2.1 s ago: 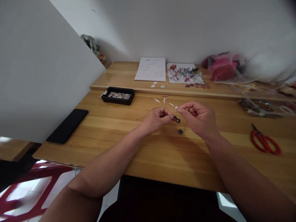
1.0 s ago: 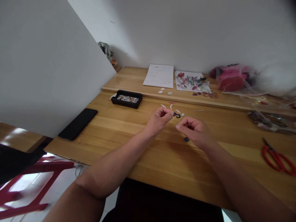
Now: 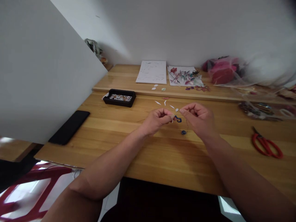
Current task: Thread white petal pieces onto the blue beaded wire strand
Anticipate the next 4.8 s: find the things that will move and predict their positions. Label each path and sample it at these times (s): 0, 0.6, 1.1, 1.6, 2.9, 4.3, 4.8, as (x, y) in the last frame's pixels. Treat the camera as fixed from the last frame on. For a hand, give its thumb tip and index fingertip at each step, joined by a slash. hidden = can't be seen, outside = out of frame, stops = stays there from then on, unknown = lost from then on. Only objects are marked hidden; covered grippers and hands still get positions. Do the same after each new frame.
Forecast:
blue wire strand with white petal pieces: (178, 119) (177, 115) (170, 112) (179, 124) (181, 123) (176, 119) (177, 120)
left hand: (176, 116)/(172, 118) (174, 112)/(170, 115) (169, 110)/(166, 112) (179, 121)/(175, 122) (180, 121)/(175, 119) (176, 116)/(171, 116) (177, 117)/(173, 117)
right hand: (180, 109)/(181, 112) (171, 117)/(176, 119) (168, 122)/(172, 124) (177, 112)/(179, 114) stops

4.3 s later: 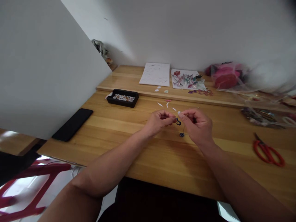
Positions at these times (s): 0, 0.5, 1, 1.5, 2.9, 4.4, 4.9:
blue wire strand with white petal pieces: (178, 121) (180, 122) (180, 122) (180, 122) (173, 112) (175, 114) (176, 119)
left hand: (178, 119)/(174, 119) (180, 120)/(176, 120) (181, 120)/(176, 120) (180, 120)/(176, 121) (172, 111)/(168, 113) (173, 112)/(169, 114) (176, 116)/(171, 118)
right hand: (180, 115)/(180, 116) (180, 114)/(181, 116) (180, 115)/(181, 116) (181, 114)/(181, 116) (172, 120)/(176, 123) (172, 121)/(176, 123) (180, 116)/(180, 117)

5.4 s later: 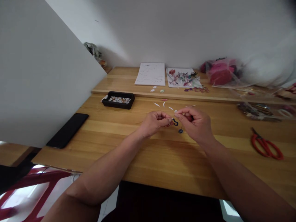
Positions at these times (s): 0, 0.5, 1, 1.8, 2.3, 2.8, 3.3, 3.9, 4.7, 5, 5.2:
blue wire strand with white petal pieces: (175, 122) (176, 119) (169, 117) (176, 123) (169, 114) (176, 124) (174, 117) (175, 124) (168, 112) (170, 119) (176, 126)
left hand: (174, 120)/(171, 121) (173, 116)/(170, 118) (169, 115)/(166, 116) (175, 121)/(172, 122) (167, 112)/(164, 113) (176, 122)/(172, 123) (172, 115)/(168, 116) (174, 122)/(171, 122) (166, 111)/(164, 112) (171, 119)/(168, 119) (176, 124)/(173, 124)
right hand: (176, 115)/(177, 115) (172, 118)/(175, 120) (172, 121)/(173, 123) (174, 115)/(174, 116) (170, 121)/(173, 124) (176, 115)/(176, 117) (170, 119)/(175, 122) (175, 117)/(177, 119) (168, 122)/(173, 125) (172, 120)/(175, 122) (178, 113)/(180, 116)

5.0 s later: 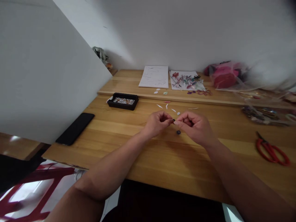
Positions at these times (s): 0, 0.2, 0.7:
blue wire strand with white petal pieces: (173, 121) (179, 128) (177, 117)
left hand: (174, 120)/(171, 120) (179, 126)/(175, 125) (174, 115)/(170, 117)
right hand: (175, 122)/(178, 124) (181, 115)/(183, 117) (174, 119)/(178, 122)

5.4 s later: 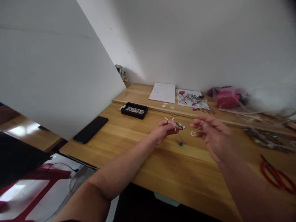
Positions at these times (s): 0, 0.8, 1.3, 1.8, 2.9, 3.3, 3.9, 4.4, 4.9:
blue wire strand with white petal pieces: (180, 126) (175, 122) (174, 121) (180, 124) (180, 127) (179, 129) (183, 135) (183, 133) (178, 127)
left hand: (178, 125)/(175, 126) (174, 121)/(171, 123) (171, 119)/(169, 121) (177, 123)/(174, 124) (178, 125)/(176, 127) (178, 127)/(175, 128) (183, 133)/(180, 133) (182, 130)/(179, 131) (177, 126)/(175, 127)
right hand: (196, 121)/(195, 118) (178, 133)/(180, 126) (193, 145)/(193, 146) (201, 141)/(202, 135) (175, 132)/(176, 135) (179, 133)/(179, 135) (184, 127)/(184, 130) (180, 129)/(183, 131) (176, 133)/(179, 137)

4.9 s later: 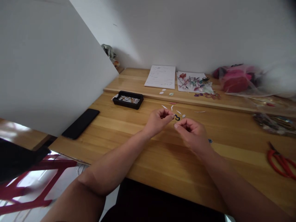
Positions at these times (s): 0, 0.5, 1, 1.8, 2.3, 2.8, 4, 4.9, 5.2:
blue wire strand with white petal pieces: (177, 117) (184, 129) (177, 116) (181, 121) (176, 121) (182, 125) (182, 128) (178, 124) (182, 129)
left hand: (175, 116)/(173, 116) (182, 126)/(179, 126) (175, 115)/(172, 116) (179, 119)/(176, 120) (176, 120)/(174, 120) (181, 123)/(177, 123) (182, 125)/(178, 125) (178, 122)/(175, 122) (181, 126)/(178, 126)
right hand: (175, 124)/(177, 128) (182, 117)/(183, 120) (174, 124)/(177, 129) (177, 121)/(181, 124) (178, 123)/(179, 126) (180, 119)/(182, 122) (182, 119)/(183, 120) (181, 121)/(181, 124) (181, 118)/(183, 121)

